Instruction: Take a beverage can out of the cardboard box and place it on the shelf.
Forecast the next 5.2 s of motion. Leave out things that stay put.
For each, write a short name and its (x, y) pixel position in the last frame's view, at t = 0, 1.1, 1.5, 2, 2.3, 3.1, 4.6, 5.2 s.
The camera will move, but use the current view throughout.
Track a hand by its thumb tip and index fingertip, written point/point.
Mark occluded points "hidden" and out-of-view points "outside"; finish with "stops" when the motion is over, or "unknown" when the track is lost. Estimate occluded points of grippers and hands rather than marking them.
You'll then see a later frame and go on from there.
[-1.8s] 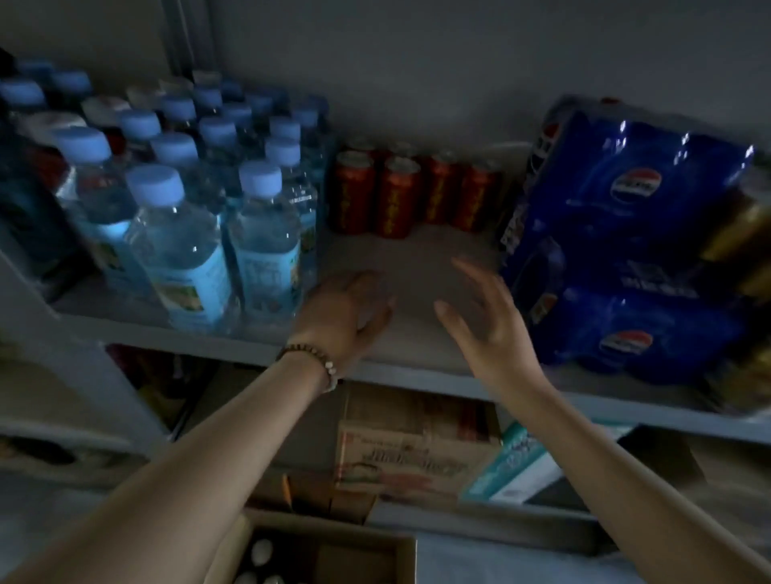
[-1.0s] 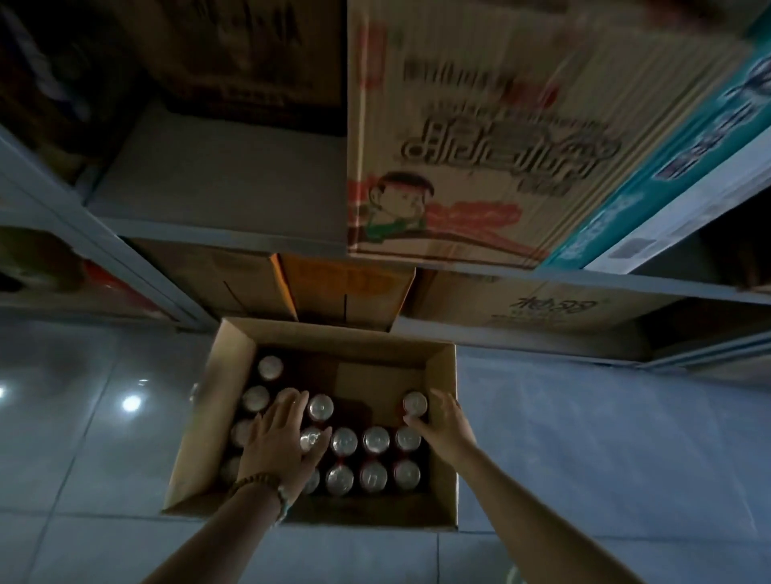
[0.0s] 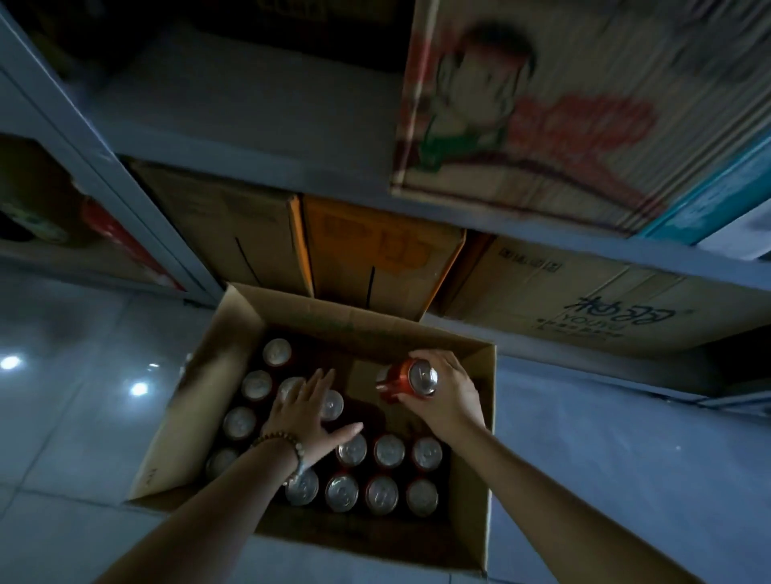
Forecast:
red beverage can: (277, 353) (277, 353) (277, 353) (277, 353) (277, 353) (277, 353) (278, 349) (297, 324)

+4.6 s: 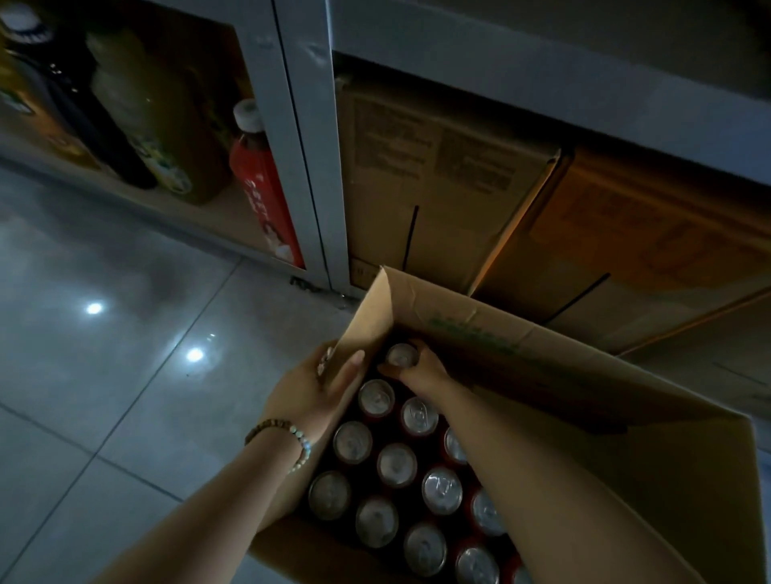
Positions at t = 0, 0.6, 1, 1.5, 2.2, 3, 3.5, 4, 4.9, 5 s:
red beverage can: (402, 356) (526, 337) hidden hidden hidden hidden hidden hidden hidden hidden
left hand: (361, 351)/(350, 345) (380, 351)/(317, 322) unknown
right hand: (380, 364)/(407, 338) (516, 317)/(528, 295) unknown

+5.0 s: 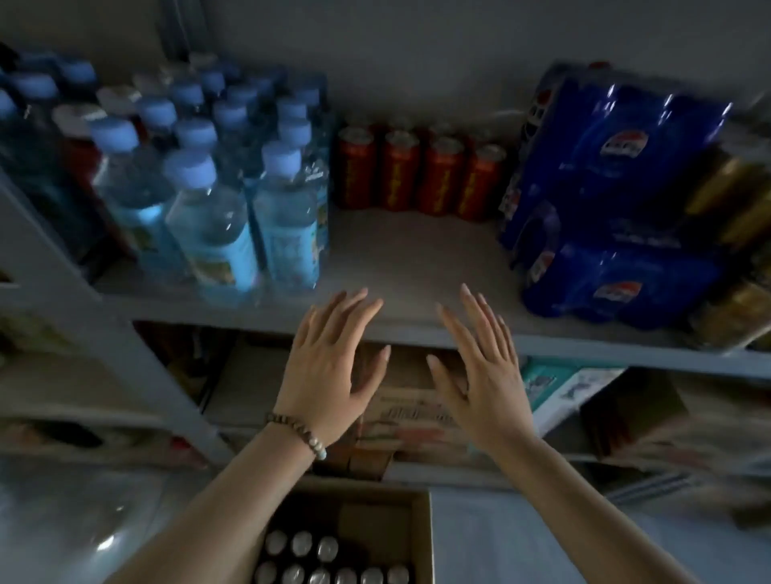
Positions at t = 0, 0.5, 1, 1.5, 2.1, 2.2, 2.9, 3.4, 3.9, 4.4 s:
red beverage can: (328, 549) (328, 549) (323, 552) (337, 528) (398, 327) (414, 284) (401, 190) (353, 188) stops
left hand: (388, 347)/(378, 300) (282, 546)/(272, 508) (282, 550)/(272, 521) (292, 547)/(281, 515) (407, 395)/(378, 317) (412, 332)/(390, 271) (391, 287)/(382, 262) (392, 289)/(381, 268) (391, 287)/(382, 274) (296, 456)/(292, 412)
right hand: (429, 356)/(439, 300) (342, 555)/(360, 514) (311, 560)/(327, 529) (335, 527)/(351, 510) (417, 327)/(421, 283) (420, 294)/(434, 237) (382, 193)/(415, 152) (332, 193)/(367, 158) (366, 169)/(396, 140) (356, 443)/(354, 393)

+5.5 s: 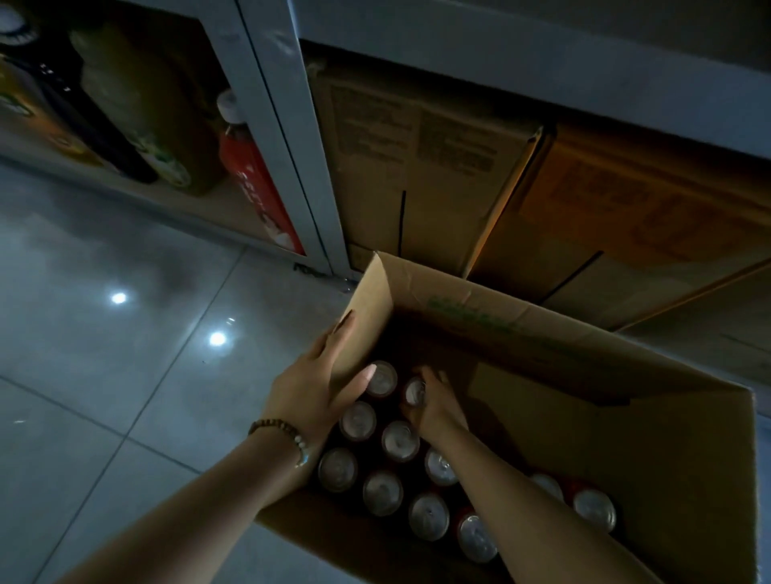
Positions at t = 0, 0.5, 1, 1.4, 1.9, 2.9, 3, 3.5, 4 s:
red beverage can: (416, 393) (657, 313) hidden hidden hidden hidden hidden hidden hidden
left hand: (371, 370)/(353, 307) (546, 290)/(491, 241) unknown
right hand: (403, 402)/(414, 366) (761, 267)/(708, 205) unknown

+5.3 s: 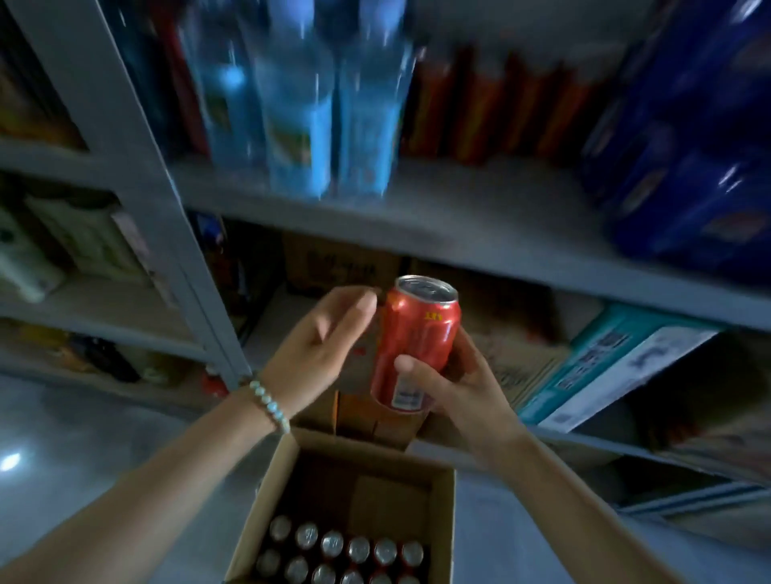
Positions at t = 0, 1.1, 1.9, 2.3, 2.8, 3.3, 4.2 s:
red beverage can: (414, 343) (561, 130) (514, 144) (509, 135) stops
red beverage can: (359, 550) (359, 550) (359, 550) (359, 550) (359, 550) (359, 547) (401, 430)
left hand: (375, 300)/(387, 297) (542, 122)/(533, 63) (479, 170)/(485, 80) (509, 172)/(508, 93) (341, 478)/(324, 430) (333, 534)/(328, 500) (408, 464)/(391, 415)
right hand: (402, 374)/(410, 324) (571, 100)/(595, 70) (510, 129)/(540, 95) (532, 148)/(568, 97) (400, 495)/(406, 448) (350, 556)/(362, 524) (404, 428)/(410, 402)

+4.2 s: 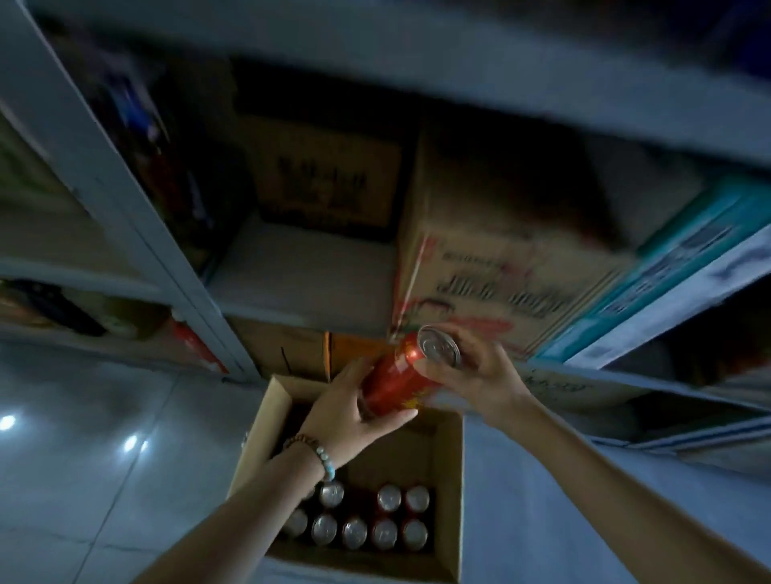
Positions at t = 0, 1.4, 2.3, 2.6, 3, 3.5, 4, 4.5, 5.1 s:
red beverage can: (406, 373) outside outside outside stops
red beverage can: (389, 497) (389, 497) (389, 497) (389, 497) (389, 497) (389, 497) (384, 495) (413, 402) hidden
left hand: (418, 414)/(394, 355) outside outside outside (422, 326)/(443, 259) (334, 466)/(328, 428) (341, 490)/(332, 462) (421, 445)/(398, 370) unknown
right hand: (413, 369)/(419, 336) outside outside outside (464, 336)/(448, 306) (384, 496)/(390, 464) (375, 500)/(384, 472) (420, 384)/(431, 358) unknown

